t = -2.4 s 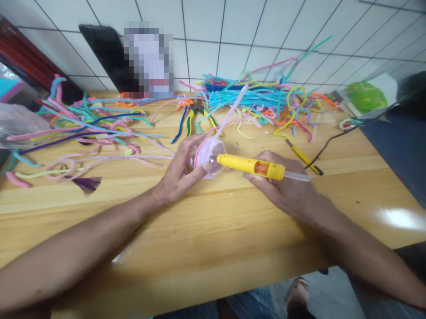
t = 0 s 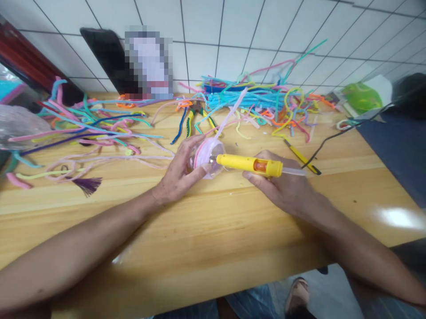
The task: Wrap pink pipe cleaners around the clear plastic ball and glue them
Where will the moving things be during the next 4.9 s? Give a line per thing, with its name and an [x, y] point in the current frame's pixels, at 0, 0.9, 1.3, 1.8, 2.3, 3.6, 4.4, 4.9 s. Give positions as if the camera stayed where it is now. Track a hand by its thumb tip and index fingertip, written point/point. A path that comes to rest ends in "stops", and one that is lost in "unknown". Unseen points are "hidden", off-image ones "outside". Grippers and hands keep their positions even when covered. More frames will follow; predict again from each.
yellow hot glue gun: [253, 165] [252, 165] [349, 116] [323, 140] [325, 142] stops
right hand: [247, 170]/[256, 175] [246, 172]/[254, 174] [315, 133]/[314, 139] [311, 147]/[316, 148] [331, 155]/[340, 151] [269, 106]/[271, 106] [208, 152]/[220, 156] [213, 150]/[221, 155]

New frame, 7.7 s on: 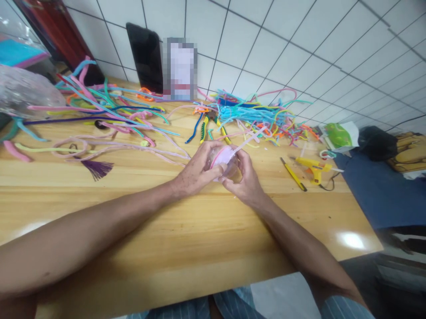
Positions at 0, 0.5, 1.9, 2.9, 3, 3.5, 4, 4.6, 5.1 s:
clear plastic ball wrapped with pink pipe cleaners: [224, 163] [223, 163] [224, 165] [223, 164] [222, 165] [223, 168] [224, 173] [226, 173] [229, 174]
left hand: [225, 166]/[224, 147] [225, 167]/[225, 147] [226, 175]/[231, 152] [225, 176]/[227, 154] [225, 178]/[227, 154] [223, 183]/[227, 155] [222, 186]/[229, 154] [224, 185]/[230, 159] [224, 187]/[235, 163]
right hand: [219, 179]/[229, 147] [222, 181]/[227, 146] [233, 161]/[235, 153] [229, 165]/[229, 149] [229, 165]/[229, 149] [230, 167]/[229, 151] [229, 175]/[230, 152] [233, 179]/[235, 155] [227, 190]/[234, 160]

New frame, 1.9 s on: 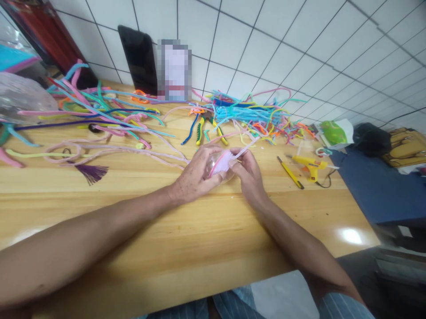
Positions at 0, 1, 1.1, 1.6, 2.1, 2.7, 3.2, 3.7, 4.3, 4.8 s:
clear plastic ball wrapped with pink pipe cleaners: [220, 165] [219, 165] [218, 166] [219, 168] [220, 173] [223, 174] [225, 174] [223, 180] stops
left hand: [222, 176]/[227, 152] [221, 177]/[223, 154] [221, 178]/[223, 154] [220, 183]/[223, 155] [219, 187]/[224, 154] [221, 185]/[226, 159] [221, 187]/[231, 163] [222, 194]/[227, 166] [224, 193]/[230, 168] [225, 194]/[231, 169]
right hand: [229, 161]/[231, 153] [225, 165]/[225, 149] [225, 165]/[225, 149] [226, 167]/[225, 151] [225, 175]/[226, 152] [229, 179]/[231, 155] [224, 190]/[230, 160] [233, 182]/[232, 165] [231, 184]/[230, 165] [230, 183]/[230, 164]

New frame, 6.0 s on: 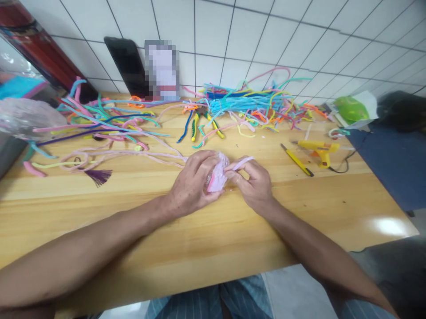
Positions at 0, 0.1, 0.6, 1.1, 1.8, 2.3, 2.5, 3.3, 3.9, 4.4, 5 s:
left hand: [222, 188]/[223, 161] [222, 187]/[224, 160] [221, 187]/[222, 158] [221, 187]/[221, 156] [220, 190]/[224, 156] [219, 182]/[227, 161] [219, 184]/[226, 162] [226, 194]/[220, 157] [217, 183]/[218, 160] [216, 182]/[219, 160] [216, 185]/[217, 151]
right hand: [223, 171]/[225, 175] [223, 171]/[225, 174] [221, 168]/[226, 167] [222, 167]/[222, 154] [223, 166]/[224, 155] [221, 170]/[224, 156] [220, 170]/[224, 157] [221, 175]/[224, 157] [226, 177]/[226, 159] [228, 180]/[226, 162] [231, 166]/[229, 154]

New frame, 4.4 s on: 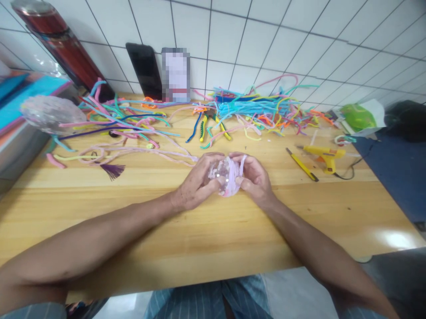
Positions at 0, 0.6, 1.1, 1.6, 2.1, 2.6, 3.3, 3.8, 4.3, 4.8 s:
left hand: [224, 180]/[227, 160] [223, 183]/[225, 152] [228, 193]/[227, 150] [230, 193]/[224, 150] [228, 191]/[226, 152] [230, 191]/[225, 151] [229, 188]/[231, 159] [225, 183]/[232, 159] [224, 179]/[229, 158] [225, 179]/[225, 160]
right hand: [235, 179]/[233, 162] [238, 166]/[236, 155] [241, 160]/[238, 156] [241, 157]/[237, 157] [238, 160]/[236, 158] [232, 164]/[236, 158] [233, 165]/[238, 159] [232, 165]/[237, 158] [233, 164]/[237, 159] [230, 166]/[234, 160]

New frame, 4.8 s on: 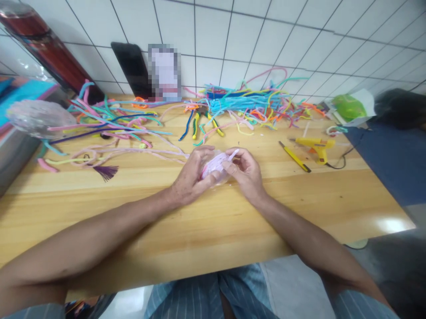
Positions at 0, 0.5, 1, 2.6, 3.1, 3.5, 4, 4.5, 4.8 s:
clear plastic ball wrapped with pink pipe cleaners: [216, 168] [215, 170] [217, 171] [212, 163] [213, 161] [213, 159] [215, 161] stops
yellow hot glue gun: [316, 144] [316, 144] [316, 144] hidden [315, 145] [309, 143] [253, 176] [250, 181] [249, 182]
left hand: [217, 175]/[216, 155] [214, 175]/[214, 157] [211, 171]/[214, 155] [208, 166]/[206, 142] [209, 163]/[207, 141] [212, 165]/[206, 138] [212, 165]/[209, 142] [213, 166]/[212, 143] [214, 168]/[212, 143]
right hand: [221, 162]/[226, 156] [223, 161]/[226, 157] [223, 161]/[226, 158] [297, 131]/[301, 123] [306, 149]/[311, 151] [289, 154]/[291, 150] [251, 175]/[241, 167] [248, 181]/[238, 170] [248, 182]/[239, 170]

